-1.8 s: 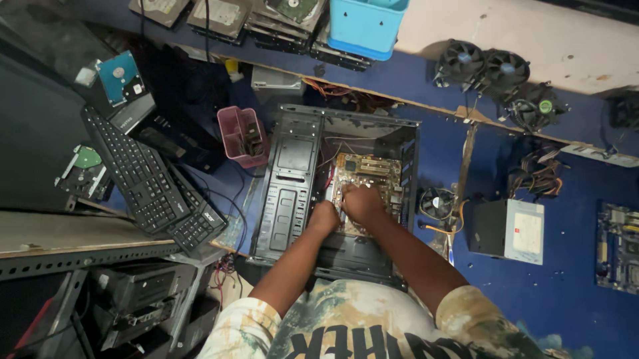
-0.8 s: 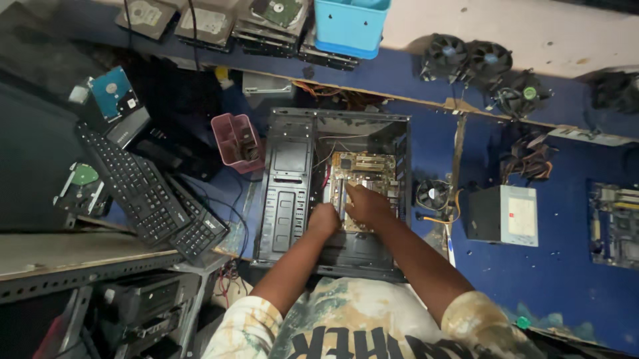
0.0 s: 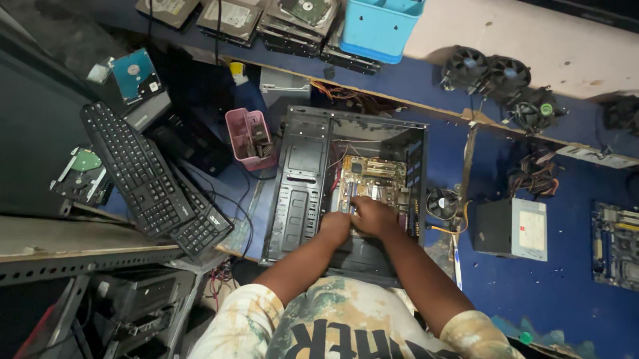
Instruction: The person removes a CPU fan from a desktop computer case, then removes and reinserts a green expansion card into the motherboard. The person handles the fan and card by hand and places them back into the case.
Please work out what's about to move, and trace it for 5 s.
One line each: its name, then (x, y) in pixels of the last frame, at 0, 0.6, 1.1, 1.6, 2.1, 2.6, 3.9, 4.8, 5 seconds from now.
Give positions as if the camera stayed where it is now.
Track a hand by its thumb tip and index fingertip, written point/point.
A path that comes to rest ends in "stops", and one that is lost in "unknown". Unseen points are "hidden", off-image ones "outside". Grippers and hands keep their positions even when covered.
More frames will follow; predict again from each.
green RAM stick (expansion card): (350, 199) (356, 197) (354, 203) (355, 201) (355, 202) (354, 201) (350, 197) (350, 187) (351, 186)
left hand: (345, 224)/(346, 224) (347, 227)/(347, 226) (342, 258)/(339, 253) (344, 246)/(340, 243) (345, 250)/(340, 247) (345, 244)/(341, 241) (348, 230)/(346, 220) (348, 230)/(341, 228) (349, 229)/(342, 226)
right hand: (351, 217)/(352, 201) (355, 219)/(357, 217) (354, 228)/(358, 224) (354, 230)/(359, 226) (353, 232)/(360, 226) (364, 203)/(360, 193) (356, 199)/(351, 173) (343, 201)/(352, 204) (345, 199)/(351, 201)

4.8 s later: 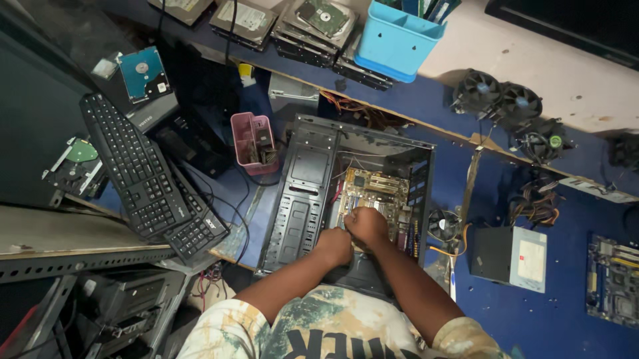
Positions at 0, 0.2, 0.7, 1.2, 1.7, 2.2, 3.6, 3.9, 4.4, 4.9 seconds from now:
green RAM stick (expansion card): (353, 204) (355, 204) (372, 209) (379, 223) (380, 221) (380, 225) (376, 222) stops
left hand: (349, 248)/(342, 245) (349, 247)/(342, 243) (366, 224)/(364, 219) (360, 214)/(358, 208) (364, 220)/(367, 205) (372, 234)/(367, 213) (369, 232)/(364, 214) stops
right hand: (346, 219)/(354, 221) (347, 217)/(354, 219) (377, 214)/(374, 217) (410, 223)/(405, 221) (398, 228)/(404, 214) (383, 235)/(404, 214) (378, 231)/(399, 214) (379, 231)/(401, 214) (376, 233)/(401, 216) (378, 231)/(397, 212)

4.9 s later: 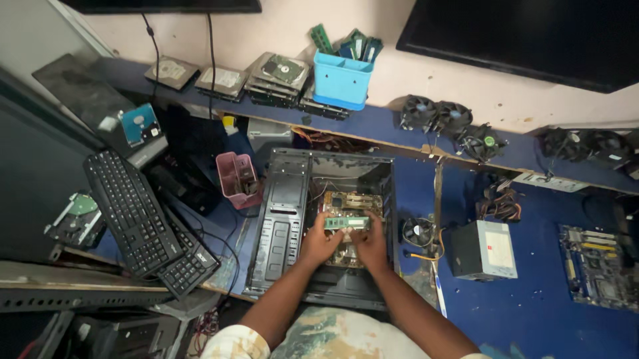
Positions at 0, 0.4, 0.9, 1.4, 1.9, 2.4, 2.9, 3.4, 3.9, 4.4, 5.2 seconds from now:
left hand: (344, 232)/(331, 217) (336, 233)/(330, 217) (327, 230)/(330, 217) (339, 234)/(332, 219) (335, 234)/(333, 221) (327, 229)/(334, 222) (336, 234)/(331, 223) (338, 235)/(332, 223) (340, 233)/(332, 223) (340, 232)/(334, 225) (334, 233)/(336, 226)
right hand: (350, 232)/(364, 212) (355, 233)/(362, 216) (360, 231)/(362, 214) (357, 234)/(363, 222) (358, 235)/(364, 222) (362, 232)/(363, 215) (358, 234)/(361, 219) (355, 236)/(361, 222) (353, 232)/(361, 221) (349, 236)/(361, 227) (350, 235)/(361, 229)

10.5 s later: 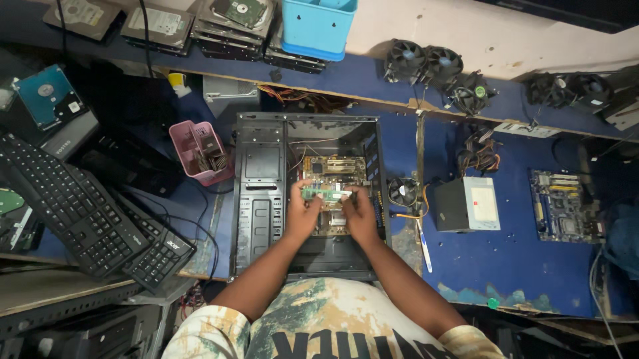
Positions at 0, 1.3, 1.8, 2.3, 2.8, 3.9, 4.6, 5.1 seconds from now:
green RAM stick (expansion card): (327, 194) (326, 205) (320, 200) (318, 201) (318, 199) (315, 201) stops
left hand: (319, 198)/(311, 182) (319, 204)/(313, 195) (319, 219)/(314, 210) (318, 218)/(315, 207) (319, 215)/(316, 207) (307, 202)/(305, 187) (319, 218)/(304, 209) (315, 221)/(303, 205)
right hand: (342, 198)/(344, 190) (329, 215)/(327, 209) (319, 206)/(326, 208) (319, 204)/(324, 205) (319, 204)/(323, 205) (315, 203)/(320, 203) (311, 210)/(311, 182) (312, 214)/(318, 197)

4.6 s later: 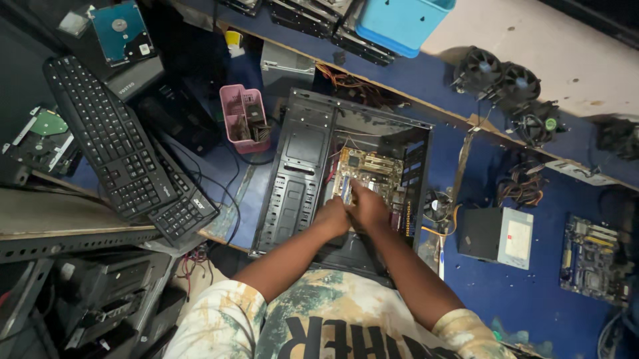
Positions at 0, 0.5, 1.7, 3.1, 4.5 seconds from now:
left hand: (350, 217)/(337, 204) (347, 219)/(338, 201) (347, 200)/(351, 186) (341, 197)/(342, 182) (338, 222)/(344, 207)
right hand: (345, 208)/(353, 180) (346, 212)/(355, 197) (352, 198)/(354, 188) (357, 202)/(362, 198) (360, 240)/(364, 236)

